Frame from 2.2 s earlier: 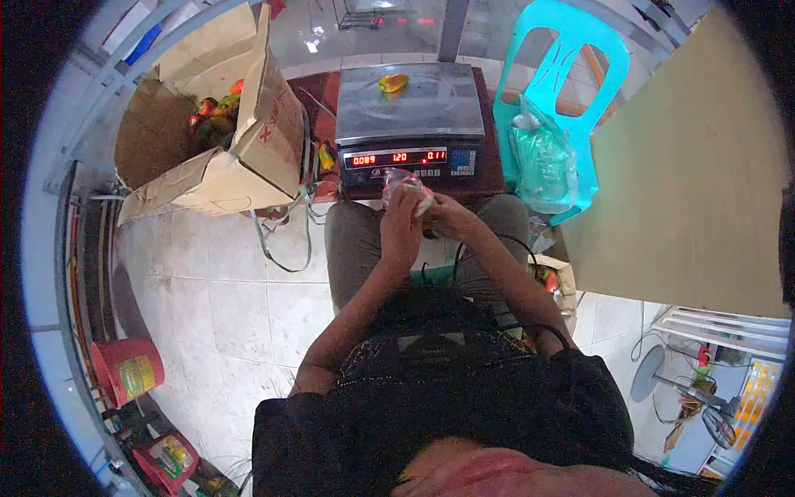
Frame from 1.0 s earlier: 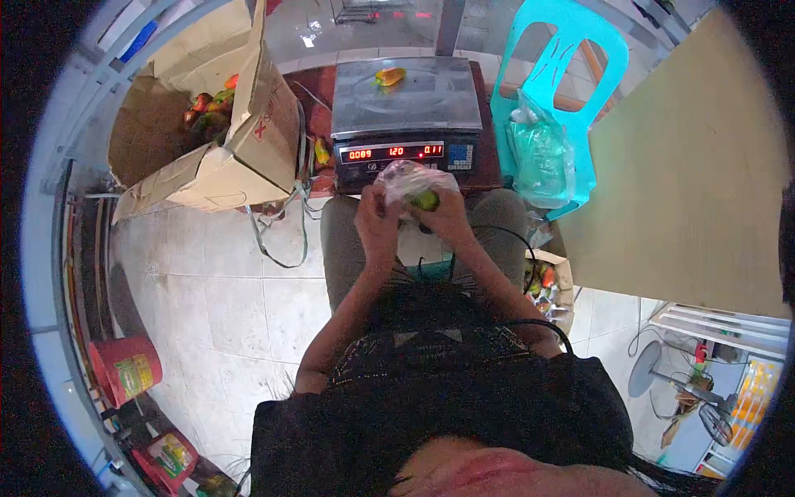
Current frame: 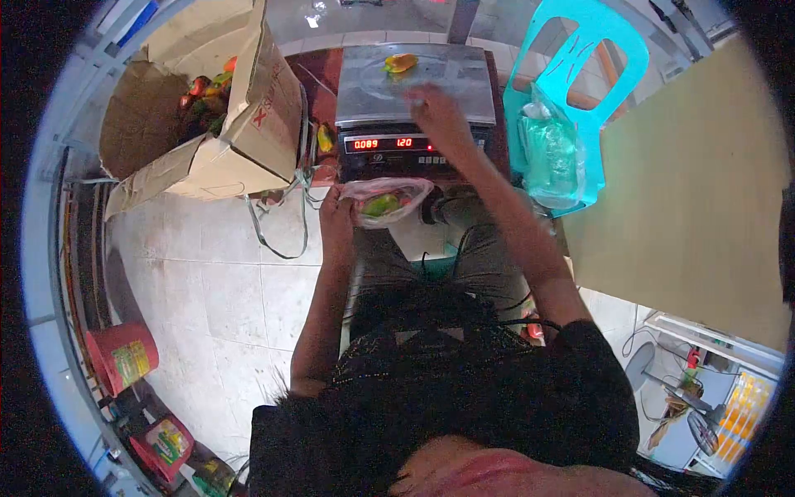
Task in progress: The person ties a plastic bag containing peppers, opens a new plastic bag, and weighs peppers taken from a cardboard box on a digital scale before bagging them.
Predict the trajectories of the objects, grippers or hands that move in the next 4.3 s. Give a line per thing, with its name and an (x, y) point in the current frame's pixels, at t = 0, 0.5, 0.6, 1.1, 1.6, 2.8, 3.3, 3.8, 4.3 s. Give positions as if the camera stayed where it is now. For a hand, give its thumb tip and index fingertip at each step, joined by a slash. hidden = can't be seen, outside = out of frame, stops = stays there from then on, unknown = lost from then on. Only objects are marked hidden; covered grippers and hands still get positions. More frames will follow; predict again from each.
clear plastic bag for peppers: (385, 201) (380, 198) (381, 197) (374, 198) (360, 205) (418, 200) (423, 204) (430, 160) (427, 183)
yellow-orange pepper: (400, 63) (391, 70) (392, 70) (387, 202) (355, 229) (436, 202) hidden hidden hidden
green pepper: (381, 205) (370, 202) (372, 202) (371, 204) (369, 207) (434, 219) (427, 216) (419, 212) (420, 214)
left hand: (352, 195)/(357, 190) (343, 191)/(350, 189) (344, 190)/(350, 190) (347, 185)/(350, 185) (317, 182)/(320, 178) (359, 167)/(361, 164) (429, 209)/(426, 167) (454, 169)/(455, 158) (405, 80)/(411, 55)
right hand: (412, 109)/(409, 92) (398, 69)/(385, 50) (398, 68)/(386, 49) (385, 214)/(388, 182) (388, 204)/(382, 181) (435, 163)/(441, 146) (403, 162)/(414, 142) (448, 204)/(433, 151) (409, 187)/(396, 188)

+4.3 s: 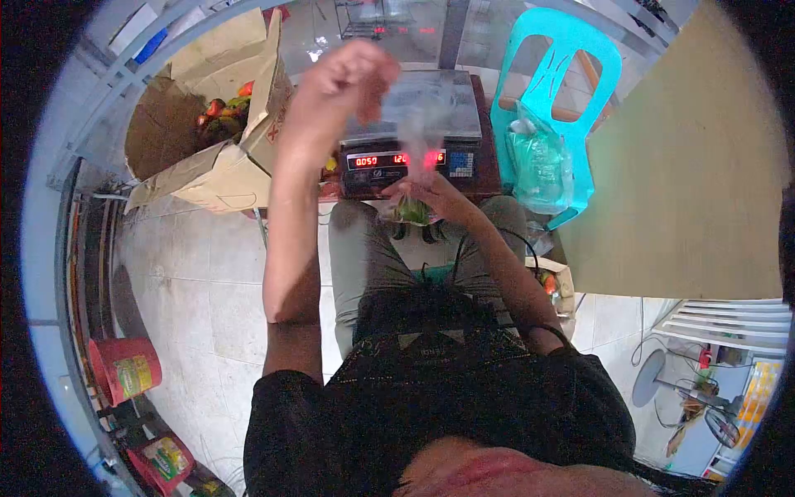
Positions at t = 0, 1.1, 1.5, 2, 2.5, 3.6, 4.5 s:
clear plastic bag for peppers: (419, 184) (427, 174) (429, 173) (420, 174) (440, 154) (416, 170) (409, 168)
green pepper: (414, 211) (415, 207) (414, 207) (410, 211) hidden (399, 182) (405, 182)
left hand: (388, 82)/(392, 66) (427, 182)/(433, 183) (415, 178)/(419, 191) (405, 185)/(409, 195) (427, 183)/(431, 160) (420, 167)/(415, 157) (401, 156)/(395, 160)
right hand: (403, 186)/(392, 190) (421, 119)/(413, 122) (447, 95)/(436, 111) (449, 132)/(452, 116) (368, 226)/(358, 206) (471, 160)/(478, 154) (419, 180)/(425, 179)

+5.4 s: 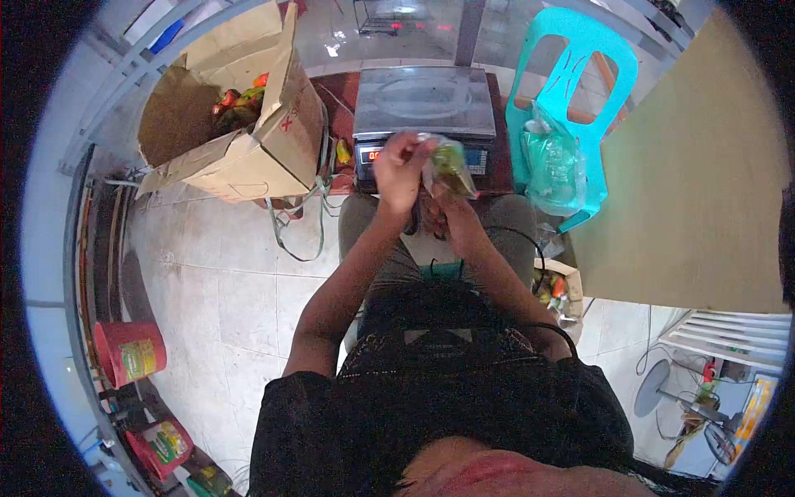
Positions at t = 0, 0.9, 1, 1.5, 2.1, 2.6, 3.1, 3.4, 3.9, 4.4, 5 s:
clear plastic bag for peppers: (448, 166) (467, 191) (465, 187) (448, 204) (491, 214) (442, 191) (441, 242) (483, 237) (459, 180) (438, 193) (447, 192)
yellow-orange pepper: (455, 180) (452, 211) (452, 209) (464, 215) (481, 222) (459, 241) (436, 261) (489, 259) (466, 171) hidden hidden
green pepper: (447, 158) (466, 170) (461, 166) (445, 209) (508, 226) (478, 231) (447, 235) (484, 227) (457, 192) hidden hidden
left hand: (431, 145)/(430, 148) (444, 161)/(443, 166) (442, 161)/(440, 167) (444, 188)/(435, 184) (478, 183)/(472, 182) (439, 178)/(432, 177) (444, 211)/(442, 203) (466, 202)/(463, 194) (429, 182)/(423, 178) (434, 188)/(427, 185) (445, 208)/(444, 184)
right hand: (437, 195)/(424, 201) (457, 206)/(438, 208) (453, 202)/(438, 209) (452, 199)/(463, 196) (495, 191)/(469, 178) (449, 197)/(444, 208) (457, 201)/(454, 199) (468, 191)/(456, 193) (428, 208)/(427, 203) (445, 178)/(449, 183) (454, 183)/(457, 172)

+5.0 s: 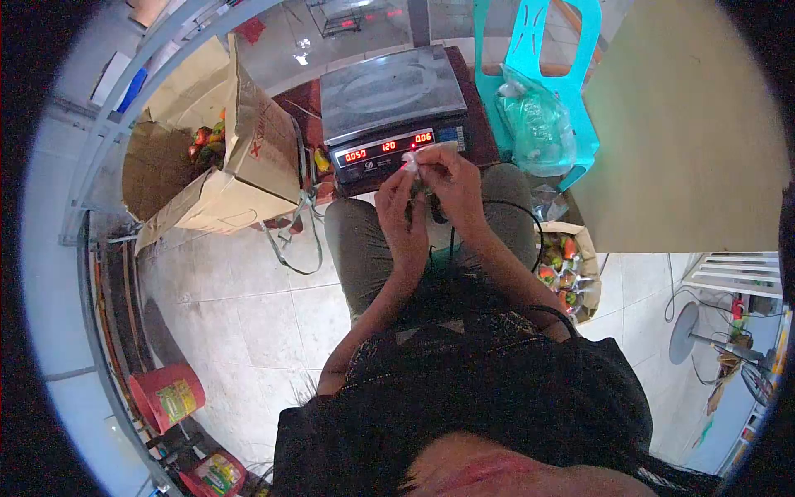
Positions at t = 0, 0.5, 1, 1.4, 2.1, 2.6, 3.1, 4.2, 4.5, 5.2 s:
clear plastic bag for peppers: (417, 181) (419, 187) (410, 202) (413, 200) (417, 203) (421, 213) (411, 215) (409, 217) (417, 206) (427, 197)
green pepper: hidden hidden hidden hidden (405, 208) (422, 215) (411, 219) (416, 225) (424, 204) (442, 193)
left hand: (419, 198)/(411, 174) (420, 202)/(416, 180) (408, 201)/(404, 190) (409, 198)/(404, 190) (414, 197)/(411, 190) (405, 198)/(403, 193) (399, 192)/(395, 188) (395, 190)/(392, 183) (394, 190)/(384, 172) (383, 178)/(388, 173)
right hand: (423, 170)/(423, 158) (421, 180)/(428, 172) (416, 195)/(420, 187) (421, 193)/(423, 186) (424, 186)/(429, 183) (419, 190)/(412, 183) (408, 200)/(406, 190) (407, 201)/(403, 193) (422, 174)/(414, 178) (442, 160)/(432, 166)

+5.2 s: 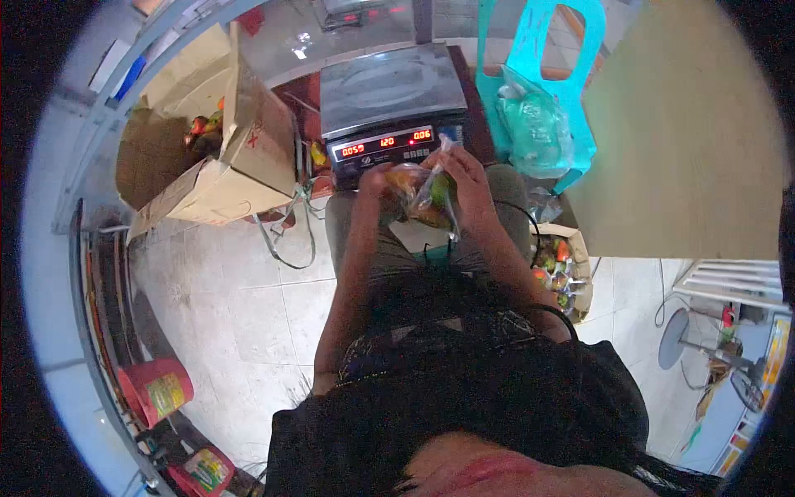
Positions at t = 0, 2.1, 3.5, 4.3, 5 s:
left hand: (382, 173)/(387, 168) (355, 191)/(350, 187) stops
right hand: (443, 157)/(432, 163) (539, 172)/(540, 166) (526, 134)/(530, 129) (542, 104)/(539, 100) (525, 97)/(531, 90)

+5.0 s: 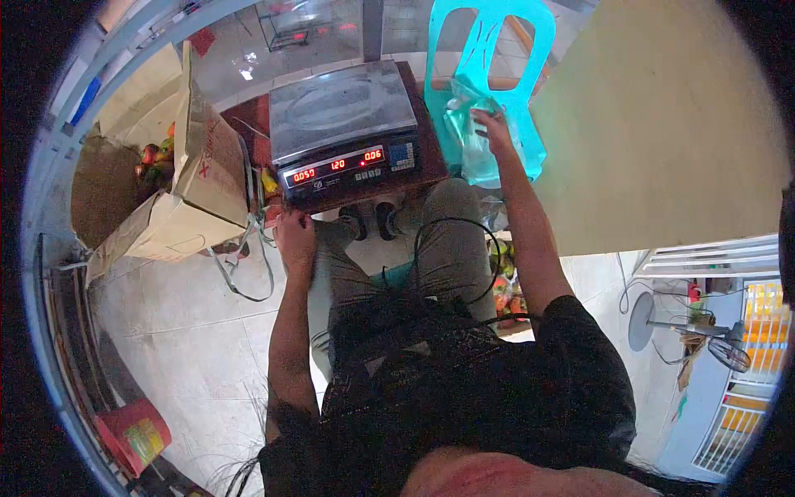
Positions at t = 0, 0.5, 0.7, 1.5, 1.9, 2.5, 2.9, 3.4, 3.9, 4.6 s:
green pack of plastic bags: (473, 133) (479, 135) (484, 135) (491, 138) stops
empty clear plastic bag: hidden (491, 147) (503, 142) (457, 138) (378, 202) (372, 234) (383, 227) (401, 215) (387, 215) (461, 224)
empty clear plastic bag: hidden hidden hidden hidden hidden (388, 179) (406, 192) (448, 165) (523, 235) (499, 165)
left hand: (307, 216)/(301, 217) (308, 218)/(302, 218) (307, 218)/(302, 218) (339, 200)/(345, 200) (373, 207)/(391, 189) (377, 218)/(387, 210) (387, 203)/(394, 187) (397, 214)/(394, 194) (359, 189)/(377, 187) (466, 182)/(462, 172)
right hand: (476, 111)/(481, 103) (492, 137)/(487, 135) (509, 128)/(506, 124) (466, 126)/(459, 123) (386, 240)/(383, 238) (410, 186)/(415, 184) (424, 173)/(430, 181) (484, 148)/(469, 155) (618, 180)/(604, 181) (490, 189)/(490, 188)

